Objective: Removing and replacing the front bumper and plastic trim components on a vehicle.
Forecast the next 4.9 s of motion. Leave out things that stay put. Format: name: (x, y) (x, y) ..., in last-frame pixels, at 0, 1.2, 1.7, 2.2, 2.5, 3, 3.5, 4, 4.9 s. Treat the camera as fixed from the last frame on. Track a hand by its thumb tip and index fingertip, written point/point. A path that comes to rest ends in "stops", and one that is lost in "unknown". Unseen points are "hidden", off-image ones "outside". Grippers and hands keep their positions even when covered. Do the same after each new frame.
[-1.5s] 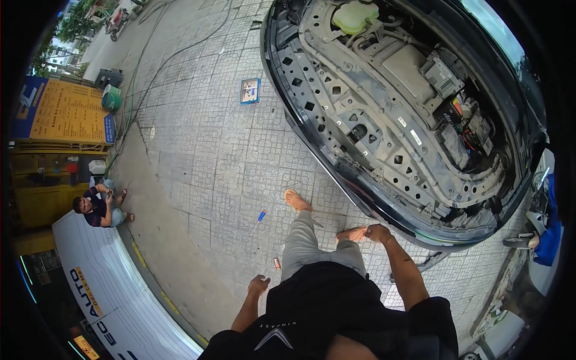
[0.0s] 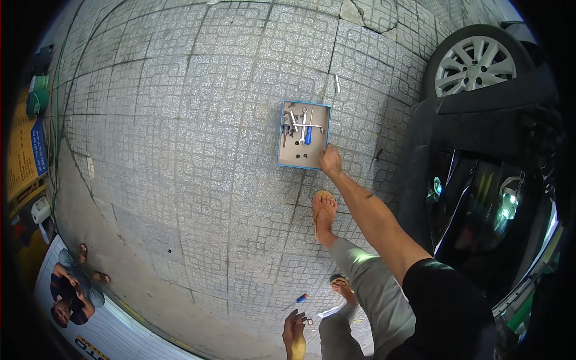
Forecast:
blue cardboard tool tray: (303, 135) (465, 345) (486, 309) (491, 298) (492, 309) (485, 309) (479, 305) (480, 306) (504, 224)
silver deep socket: (337, 84) outside outside (437, 351) (483, 326) hidden hidden hidden hidden
small silver combination wrench: (303, 126) (428, 217) (456, 189) (444, 164) (450, 206) (444, 230) (438, 253) (429, 274) (464, 283)
left hand: (299, 320)/(296, 312) (453, 344)/(456, 334) (475, 312)/(474, 303) (478, 300)/(473, 291) (479, 312)/(475, 300) (467, 313)/(466, 307) (459, 313)/(459, 305) (466, 315)/(466, 305) (500, 243)/(496, 238)
right hand: (322, 153)/(326, 150) outside (396, 359)/(392, 357) (436, 349)/(435, 346) (484, 339)/(487, 333) (480, 315)/(484, 311) (475, 318)/(480, 312) (473, 339)/(475, 337) (487, 321)/(488, 320)

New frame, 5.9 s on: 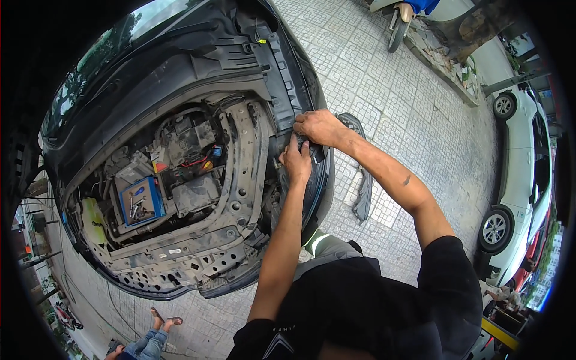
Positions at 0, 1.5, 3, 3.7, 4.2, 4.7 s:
silver deep socket: hidden hidden (360, 231) (389, 191) (384, 137) (377, 144)
left hand: (307, 143)/(294, 133) (233, 231)/(225, 226) (269, 201)/(271, 192) (272, 201)/(273, 189) (267, 211)/(264, 197) unknown
right hand: (306, 133)/(303, 128) (305, 127)/(306, 120) (355, 229)/(356, 225) (386, 194)/(387, 192) (380, 139)/(381, 140) (376, 144)/(375, 146)

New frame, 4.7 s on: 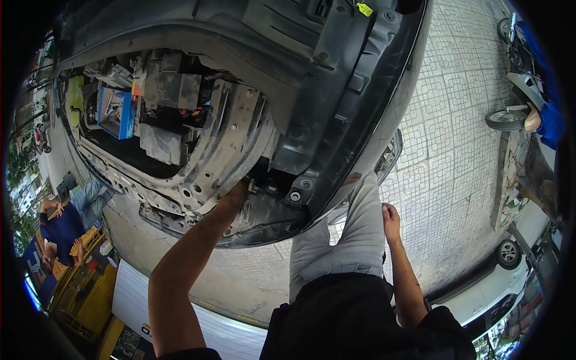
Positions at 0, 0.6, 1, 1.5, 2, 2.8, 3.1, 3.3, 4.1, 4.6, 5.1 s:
silver deep socket: (386, 206) hidden hidden hidden hidden hidden (396, 180) (398, 191) (388, 203) hidden hidden
right hand: (384, 206)/(383, 204) (384, 191)/(382, 192) (384, 192)/(382, 193) (394, 193)/(391, 194) (395, 166)/(393, 167) (399, 175)/(398, 174) (396, 173)/(394, 170) (392, 182)/(391, 181) (388, 201)/(386, 192) (266, 226)/(264, 218) (271, 278)/(260, 266)

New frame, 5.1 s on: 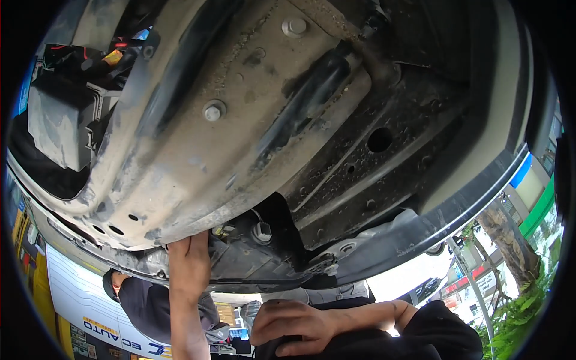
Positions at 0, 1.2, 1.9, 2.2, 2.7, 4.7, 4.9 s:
left hand: (196, 223)/(196, 209) (185, 181)/(174, 161) (169, 204)/(154, 184) (165, 199)/(161, 179) (157, 196)/(151, 178) (191, 174)/(185, 150) (202, 170)/(195, 144)
right hand: (281, 355)/(258, 341) (278, 350)/(262, 341) (279, 343)/(261, 335) (279, 340)/(261, 332) (283, 337)/(264, 329) (257, 334)/(248, 327) (262, 331)/(248, 323)

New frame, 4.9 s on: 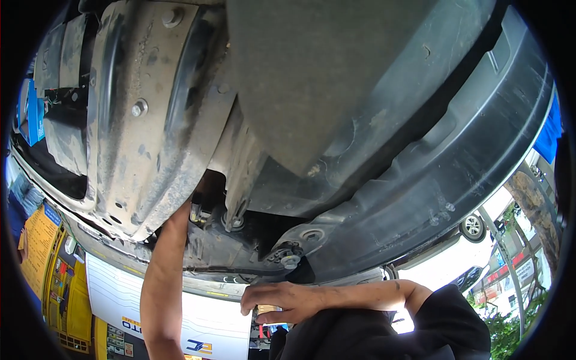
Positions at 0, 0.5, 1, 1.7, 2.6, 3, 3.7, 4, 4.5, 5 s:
small silver combination wrench: hidden hidden hidden hidden hidden hidden (178, 277) (210, 291) (207, 308) hidden
left hand: (206, 164)/(198, 141) (203, 187)/(191, 163) (200, 175)/(188, 151) (217, 165)/(211, 146) (207, 166)/(210, 148) (212, 165)/(219, 149) (183, 288)/(188, 272) (218, 316)/(218, 311) (210, 265)/(209, 261) (198, 228)/(193, 217)
right hand: (260, 322)/(248, 313) (265, 321)/(251, 313) (264, 319)/(248, 308) (257, 314)/(240, 305) (253, 314)/(242, 305) (254, 305)/(244, 296) (266, 329)/(247, 319) (204, 291)/(200, 261) (224, 333)/(238, 313) (214, 262)/(160, 246)

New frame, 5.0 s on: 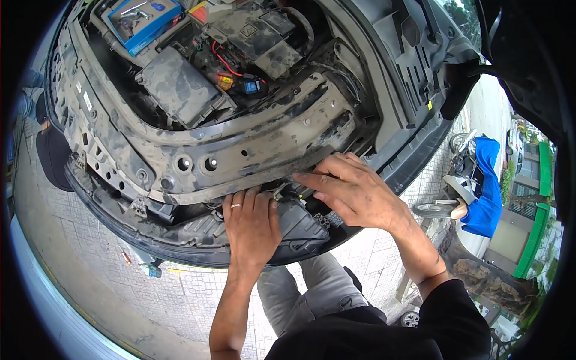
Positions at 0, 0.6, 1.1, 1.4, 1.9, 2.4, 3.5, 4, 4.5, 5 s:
left hand: (271, 203)/(269, 196) (286, 182)/(277, 172) (284, 192)/(281, 172) (288, 187)/(281, 166) (293, 234)/(264, 201) (303, 260)/(265, 204) (215, 291)/(196, 282) (281, 305)/(281, 299) (204, 310)/(206, 306) (191, 299)/(191, 295)
right hand: (321, 195)/(304, 173) (317, 187)/(316, 182) (307, 189)/(306, 181) (304, 189)/(303, 181) (288, 199)/(303, 175) (275, 200)/(297, 178) (335, 197)/(343, 190) (347, 189)/(350, 183) (354, 191)/(358, 181) (333, 181)/(344, 177)

